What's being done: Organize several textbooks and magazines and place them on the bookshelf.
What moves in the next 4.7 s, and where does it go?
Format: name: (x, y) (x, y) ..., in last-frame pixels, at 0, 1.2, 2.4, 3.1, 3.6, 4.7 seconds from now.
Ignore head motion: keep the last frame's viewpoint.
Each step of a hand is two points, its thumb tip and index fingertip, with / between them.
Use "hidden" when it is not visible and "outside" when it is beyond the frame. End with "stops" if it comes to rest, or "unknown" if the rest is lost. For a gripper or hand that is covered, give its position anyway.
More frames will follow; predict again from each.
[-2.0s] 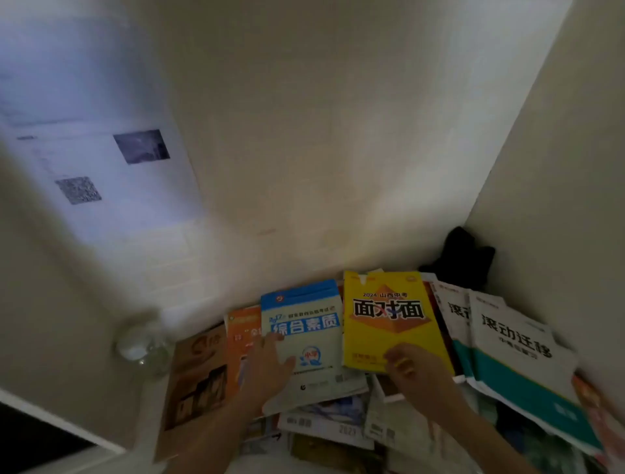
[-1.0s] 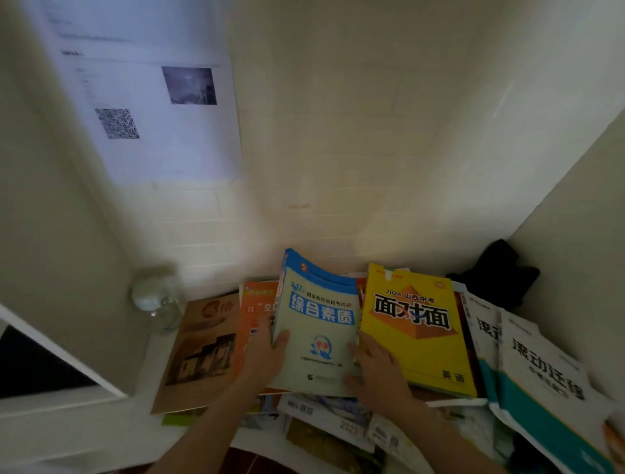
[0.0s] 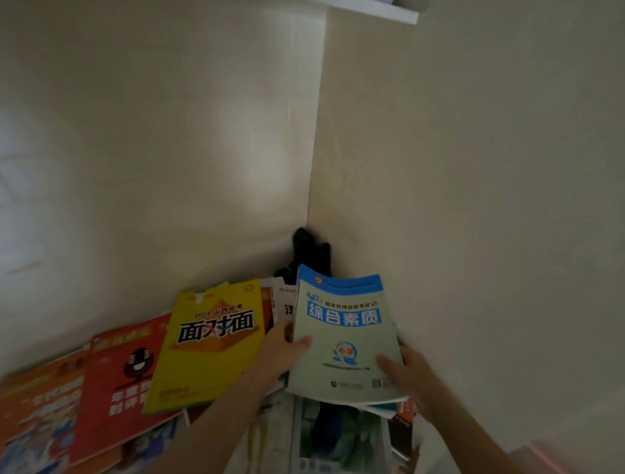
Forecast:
blue and pale green textbook: (344, 337) (325, 333) (217, 332) (220, 335) (221, 331) (227, 323)
yellow workbook: (210, 342) (210, 342) (150, 350) hidden hidden (193, 227)
white and teal workbook: (386, 408) (285, 356) hidden hidden hidden (214, 240)
white and teal workbook: (284, 305) (280, 353) hidden hidden hidden (217, 233)
left hand: (311, 337)/(301, 323) (300, 333)/(278, 327) (192, 359)/(186, 348) (198, 341)/(176, 346) (194, 345)/(173, 329) (194, 338)/(167, 317)
right hand: (375, 359)/(373, 353) (356, 360)/(354, 343) (244, 354)/(255, 329) (239, 352)/(251, 338) (244, 362)/(253, 340) (248, 332)/(256, 302)

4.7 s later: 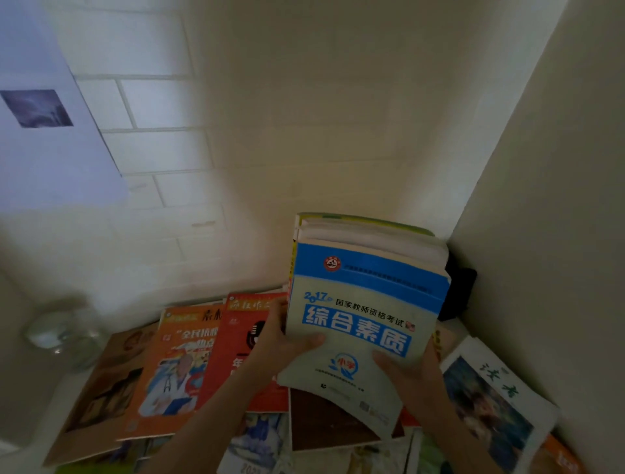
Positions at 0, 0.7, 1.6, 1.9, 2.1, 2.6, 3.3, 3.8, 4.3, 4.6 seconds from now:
blue and pale green textbook: (356, 332) (357, 309) outside hidden hidden hidden hidden hidden hidden hidden
left hand: (322, 336)/(300, 304) (322, 326)/(303, 289) outside unknown
right hand: (377, 351)/(391, 320) (380, 343)/(399, 308) outside unknown

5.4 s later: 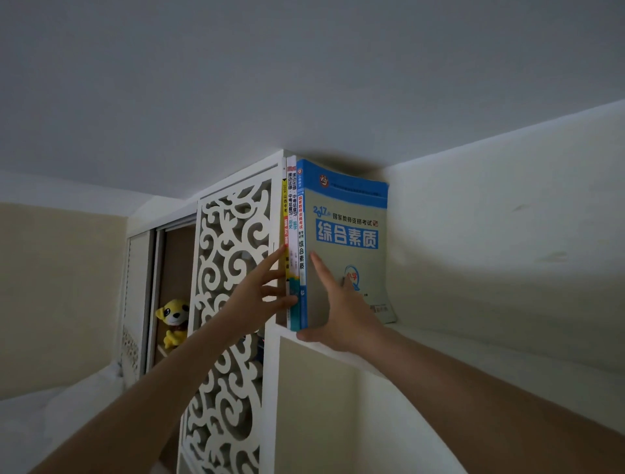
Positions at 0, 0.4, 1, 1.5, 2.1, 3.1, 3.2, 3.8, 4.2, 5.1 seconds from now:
blue and pale green textbook: (344, 249) (370, 263) hidden hidden hidden hidden hidden hidden hidden hidden
yellow workbook: (285, 235) (298, 250) hidden hidden hidden hidden hidden hidden hidden hidden
white and teal workbook: (295, 239) (312, 253) hidden hidden hidden hidden hidden hidden hidden hidden
white and teal workbook: (290, 239) (305, 253) hidden hidden hidden hidden hidden hidden hidden hidden
left hand: (293, 301)/(286, 245) outside unknown
right hand: (296, 332)/(315, 249) outside unknown

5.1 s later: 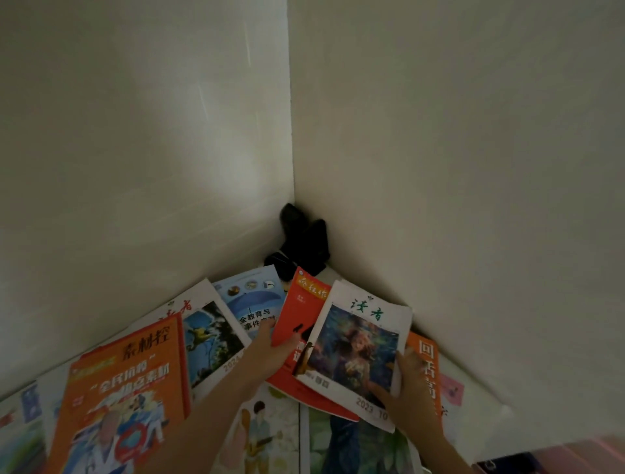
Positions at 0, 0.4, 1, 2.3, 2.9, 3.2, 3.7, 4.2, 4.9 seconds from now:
dark brown textbook: hidden hidden hidden outside (43, 285) (72, 296) hidden hidden hidden
red magazine with microphone: (185, 362) (185, 362) hidden (40, 257) (90, 283) hidden hidden hidden hidden
orange magazine with doctor: (122, 406) (122, 406) outside outside (71, 296) hidden hidden hidden hidden
red magazine with black triangle: (303, 337) (207, 353) (0, 388) outside (37, 317) (63, 319) outside hidden hidden
Reader magazine with underwater girl: (355, 352) (357, 350) (103, 413) (57, 381) (88, 400) (106, 396) outside hidden hidden
left hand: (302, 333)/(286, 321) (338, 363)/(326, 324) (77, 464)/(45, 445) (7, 420)/outside (34, 433)/outside (54, 437)/(3, 407) outside unknown
right hand: (366, 383)/(396, 347) (376, 373)/(399, 352) (145, 403)/(155, 396) (106, 387)/(130, 326) (127, 409)/(142, 346) (141, 413)/(166, 353) (68, 418)/(91, 346) unknown

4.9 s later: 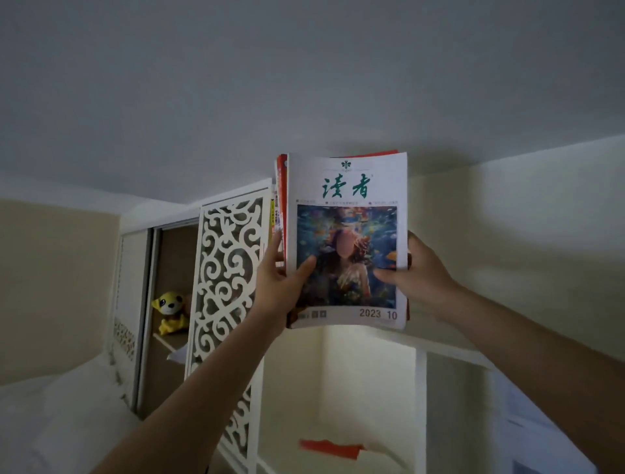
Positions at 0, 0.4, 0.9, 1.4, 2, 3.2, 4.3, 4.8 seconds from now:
dark brown textbook: hidden hidden (292, 232) (294, 249) (293, 250) hidden hidden hidden
red magazine with microphone: (280, 200) (289, 221) (294, 237) (299, 252) (298, 251) hidden hidden hidden
red magazine with black triangle: (285, 205) (294, 225) (299, 239) (304, 252) (304, 251) hidden hidden hidden
Reader magazine with underwater girl: (347, 242) (336, 253) (323, 252) (328, 254) (327, 254) hidden hidden hidden
left hand: (312, 258)/(286, 228) (312, 260)/(284, 240) (306, 268)/(287, 245) (304, 273)/(280, 250) (298, 296)/(285, 254) outside unknown
right hand: (375, 268)/(382, 241) (356, 274)/(358, 250) (321, 277)/(342, 236) (312, 298)/(331, 246) (308, 298)/(331, 243) outside unknown

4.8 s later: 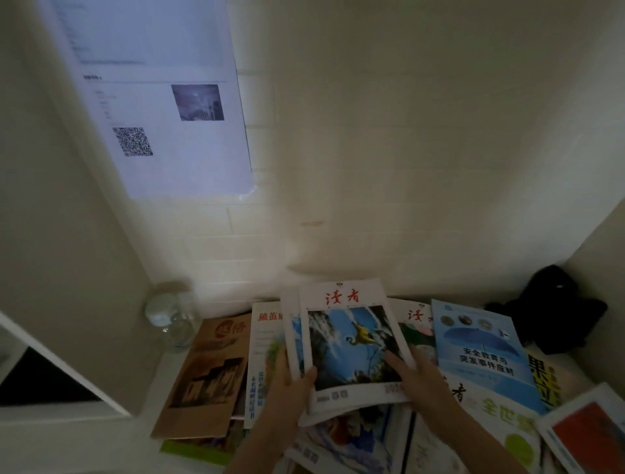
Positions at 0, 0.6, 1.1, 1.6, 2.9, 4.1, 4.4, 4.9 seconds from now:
Reader magazine with monkey: (352, 344) (301, 368) (358, 419) (369, 396) (469, 423) (434, 360) (434, 360) hidden
Reader magazine with blue mountains: (293, 342) (261, 338) (328, 367) (337, 349) (451, 359) hidden hidden hidden
white booklet with watercolor temple: (267, 357) (254, 339) hidden hidden hidden hidden hidden hidden
pale Reader magazine with couple: (478, 430) (478, 430) (478, 430) (478, 430) outside hidden hidden hidden
Reader magazine with red and gray cover: (591, 435) (591, 435) (591, 435) (591, 435) outside outside outside (499, 348)
green magazine with dark blue figure: hidden hidden outside outside outside outside outside (512, 424)
left hand: (314, 367)/(288, 339) (278, 376)/(249, 360) (322, 416)/(308, 389) (333, 404)/(314, 372) (441, 415)/(427, 382) outside outside (465, 339)/(458, 317)
right hand: (383, 357)/(396, 347) (325, 387)/(332, 375) (375, 440)/(406, 421) (392, 418)/(409, 396) outside outside outside (546, 371)/(551, 357)

